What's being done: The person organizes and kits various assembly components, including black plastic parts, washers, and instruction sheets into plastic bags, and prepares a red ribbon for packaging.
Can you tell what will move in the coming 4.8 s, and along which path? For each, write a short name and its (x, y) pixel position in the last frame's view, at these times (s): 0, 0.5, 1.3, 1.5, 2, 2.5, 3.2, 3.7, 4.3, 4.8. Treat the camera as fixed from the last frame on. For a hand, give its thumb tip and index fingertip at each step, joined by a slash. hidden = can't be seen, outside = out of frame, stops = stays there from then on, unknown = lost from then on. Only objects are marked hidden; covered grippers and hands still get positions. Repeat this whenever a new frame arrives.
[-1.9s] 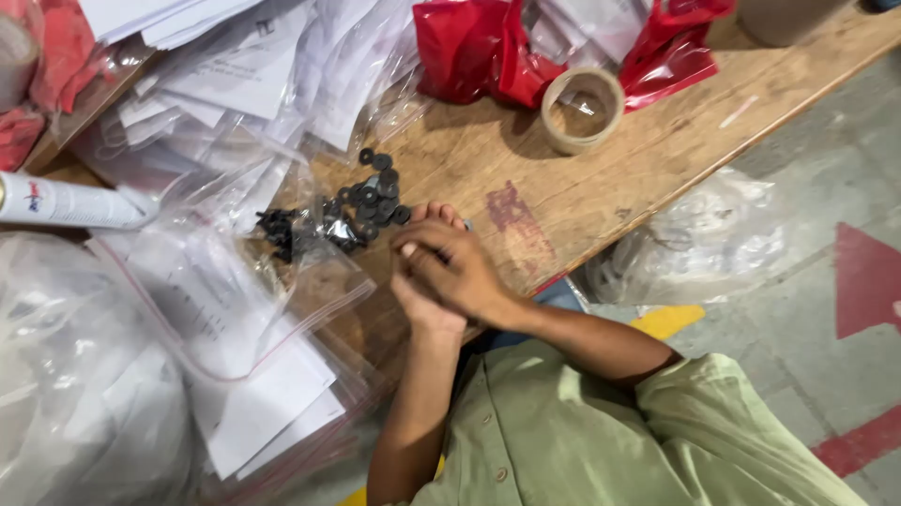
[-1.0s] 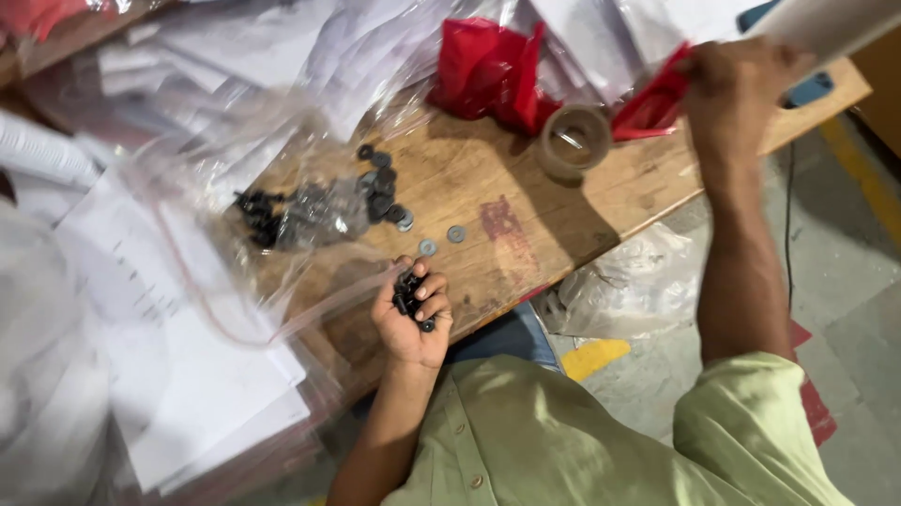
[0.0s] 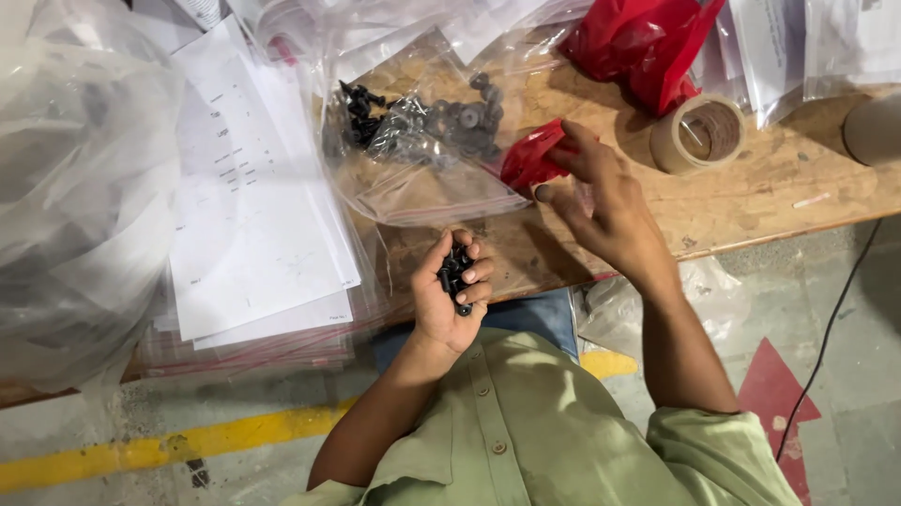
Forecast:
small red plastic pouch: (535, 157) (550, 166) (551, 171) (557, 166) (557, 166) (557, 166) (542, 154) (542, 155) (546, 136) (557, 146)
handful of black screws: (455, 275) (475, 277) (492, 281) (500, 268) (594, 272) (586, 266) (590, 219) (586, 197) (563, 170) hidden
left hand: (444, 235)/(460, 245) (465, 236)/(482, 246) (489, 238)/(503, 250) (490, 226)/(508, 240) (590, 228)/(612, 247) (571, 245)/(591, 231) (555, 199)/(533, 169) (555, 195)/(536, 166) (548, 174)/(520, 138) (525, 155)/(511, 128)
right hand: (548, 193)/(572, 118) (552, 246)/(545, 195) (560, 243)/(576, 222) (642, 250)/(630, 236) (611, 240)/(581, 224) (609, 241)/(587, 231) (619, 201)/(593, 187) (607, 181)/(585, 165) (590, 139)/(557, 127) (577, 161)/(597, 110)

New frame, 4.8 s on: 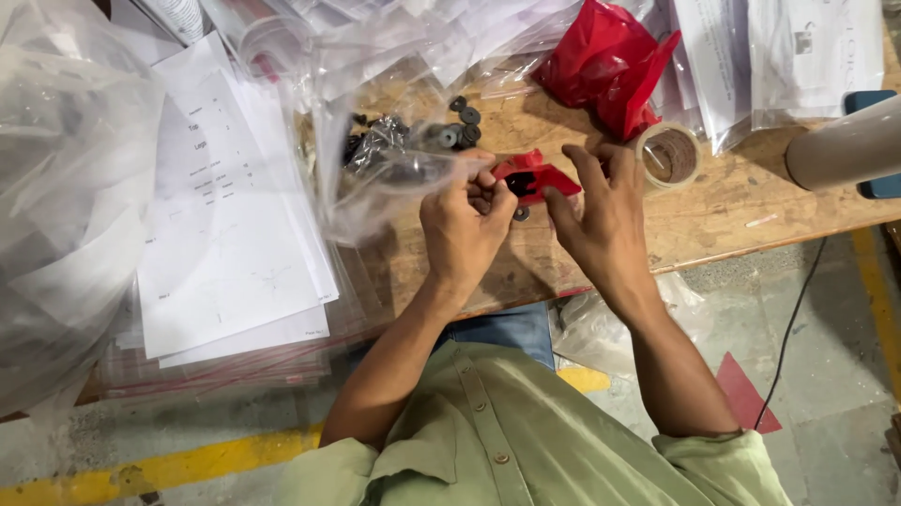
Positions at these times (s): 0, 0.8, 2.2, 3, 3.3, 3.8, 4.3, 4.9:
small red plastic pouch: (534, 177) (544, 198) hidden hidden hidden hidden hidden hidden
clear zip bag of black screws: (377, 148) (377, 148) (315, 63) (345, 117) stops
bunch of white dining table instruction sheets: (225, 204) (225, 204) (225, 204) (224, 221) (264, 231) (274, 230) (268, 234) (279, 215)
left hand: (504, 184)/(491, 159) (495, 171)/(504, 155) (419, 348)/(416, 322) (319, 267)/(241, 243) (270, 284)/(237, 274) (265, 296)/(223, 293) (317, 296)/(292, 298) (330, 292)/(313, 274)
right hand: (551, 191)/(570, 146) (593, 150)/(573, 154) (321, 125)/(320, 51) (365, 234)/(361, 204) (316, 275)/(316, 214) (303, 271)/(312, 198) (345, 293)/(328, 218) (351, 295)/(343, 231)

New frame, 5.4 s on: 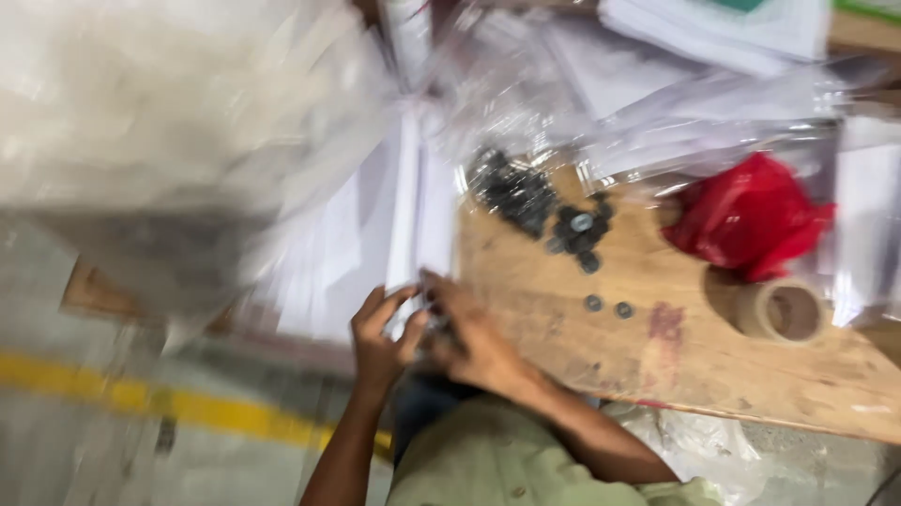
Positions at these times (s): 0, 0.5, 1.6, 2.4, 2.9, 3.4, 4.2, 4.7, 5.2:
bunch of white dining table instruction sheets: (405, 211) (405, 217) (404, 224) (407, 232) (383, 243) (505, 297) (420, 249) (422, 258) (395, 258)
left hand: (424, 311)/(411, 291) (415, 301)/(408, 288) (423, 293)/(423, 290) (373, 286)/(382, 295) (412, 319)/(417, 288) (415, 315)/(415, 283) (449, 346)/(449, 325) (482, 373)/(488, 365) (447, 354)/(461, 359)
right hand: (431, 340)/(427, 277) (418, 345)/(425, 274) (436, 316)/(434, 279) (456, 296)/(447, 282) (452, 296)/(446, 283) (582, 378)/(550, 365) (497, 302)/(485, 289) (476, 303)/(483, 268) (442, 308)/(474, 264)

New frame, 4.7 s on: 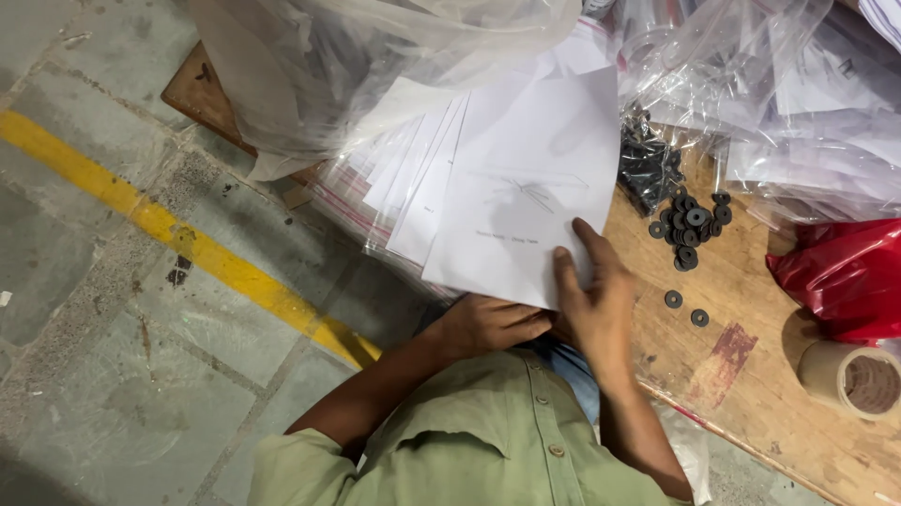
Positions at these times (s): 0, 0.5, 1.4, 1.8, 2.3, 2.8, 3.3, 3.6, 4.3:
bunch of white dining table instruction sheets: (528, 190) (504, 178) (537, 155) (509, 175) (535, 245) (528, 259) (729, 182) (735, 193) (702, 189)
left hand: (538, 325)/(547, 319) (509, 295)/(524, 304) (502, 254)/(496, 219) (502, 284)/(512, 211) (440, 225)/(410, 171) (417, 185)/(399, 169) (516, 299)/(530, 250) (440, 176)/(443, 163) (439, 169)/(404, 114)
right hand: (561, 255)/(577, 224) (535, 245)/(570, 216) (547, 287)/(585, 205) (562, 265)/(567, 246) (644, 267)/(645, 243) (634, 248)/(626, 227) (736, 252)/(738, 241) (741, 266)/(742, 254) (731, 278)/(719, 277)

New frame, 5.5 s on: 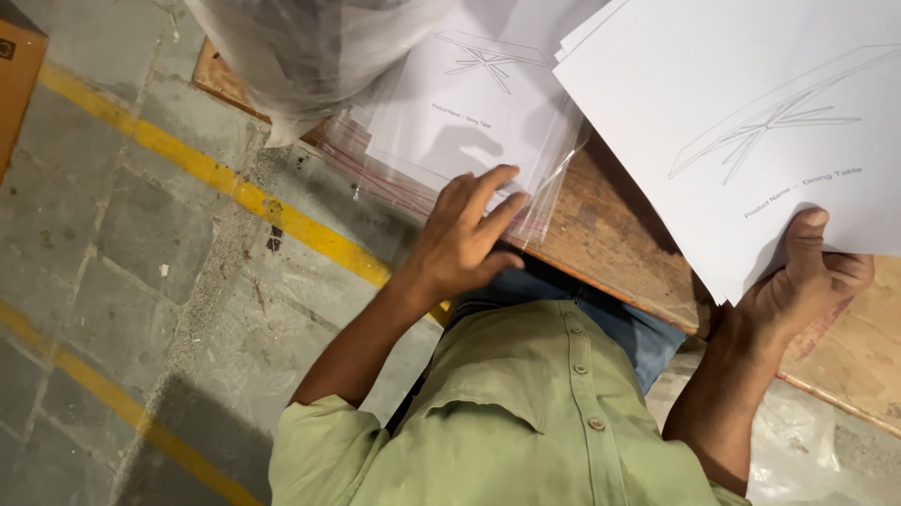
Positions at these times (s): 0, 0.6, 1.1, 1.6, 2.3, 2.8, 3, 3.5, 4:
bunch of white dining table instruction sheets: (753, 119) (749, 128) (738, 125) (736, 124) (739, 131) stops
clear zip bag with dining table sheet: (479, 84) (480, 90) (475, 90) (466, 80) (473, 83) (472, 76) (424, 80) (469, 95) (473, 95)
left hand: (522, 259)/(518, 196) (521, 242)/(520, 218) (532, 256)/(508, 192) (438, 157)/(435, 155) (448, 162)/(436, 157) (441, 159)/(428, 138) (391, 133)/(388, 124) (511, 252)/(515, 204) (517, 236)/(511, 210)
right hand: (808, 205)/(800, 203) (808, 204)/(791, 215) (800, 206)/(790, 222) (797, 204)/(788, 215) (803, 226)/(789, 229) (802, 226)/(786, 237) (803, 222)/(792, 231) (803, 220)/(796, 225) (805, 230)/(787, 244)

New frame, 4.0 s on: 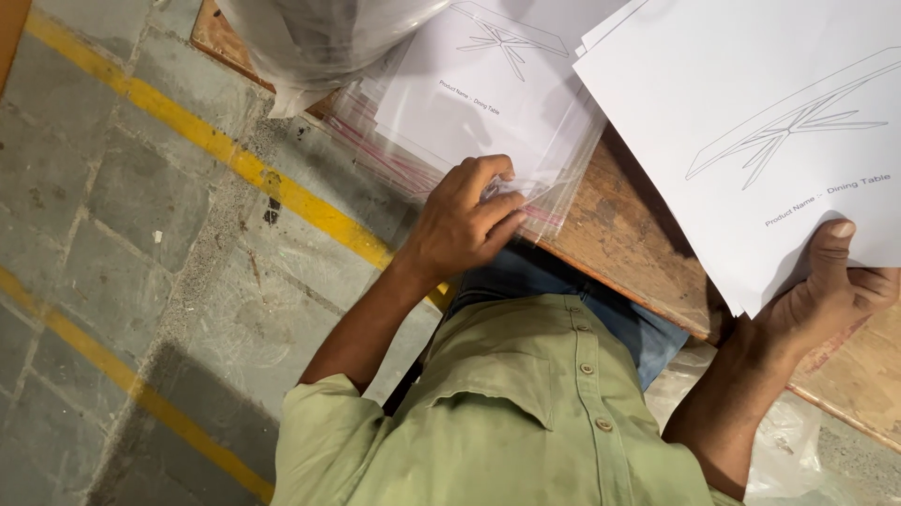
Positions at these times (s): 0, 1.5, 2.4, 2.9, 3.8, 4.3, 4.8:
bunch of white dining table instruction sheets: (767, 126) (758, 123) (761, 175) (630, 196) (705, 218) hidden hidden
clear zip bag with dining table sheet: (489, 70) (482, 57) (479, 51) (507, 55) (492, 60) (500, 72) (453, 87)
clear zip bag with Taylor's care sheet: (520, 140) (520, 140) (542, 74) (564, 117) (593, 173) (621, 180) (664, 189)
left hand: (527, 223)/(521, 196) (504, 225)/(475, 144) (466, 163)/(457, 153) (513, 178)/(505, 167) (481, 180)/(498, 161) (515, 237)/(507, 238) (541, 227)/(524, 152)
right hand: (830, 229)/(809, 242) (819, 227)/(812, 222) (809, 324)/(814, 326) (664, 253)/(661, 227) (697, 232)/(684, 245) unknown

